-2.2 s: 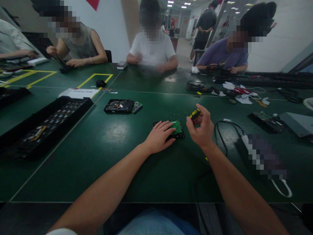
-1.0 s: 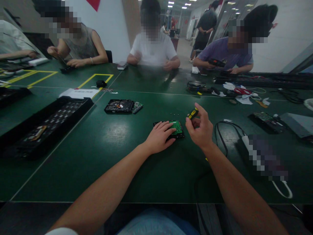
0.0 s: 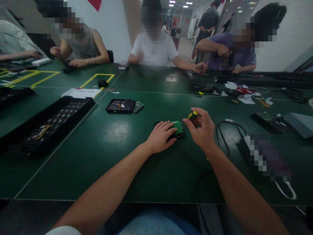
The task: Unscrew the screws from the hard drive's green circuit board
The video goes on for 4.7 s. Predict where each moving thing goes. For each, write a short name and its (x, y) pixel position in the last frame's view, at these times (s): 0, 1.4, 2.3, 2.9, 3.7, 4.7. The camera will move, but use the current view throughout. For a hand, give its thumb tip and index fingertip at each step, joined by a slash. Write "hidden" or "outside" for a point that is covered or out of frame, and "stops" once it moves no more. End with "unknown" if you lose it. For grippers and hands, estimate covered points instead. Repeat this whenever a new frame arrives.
right hand: (184, 120)/(191, 109) (188, 118)/(195, 104) (188, 118)/(197, 104) (189, 118)/(195, 106) (190, 117)/(196, 106) (187, 119)/(193, 106)

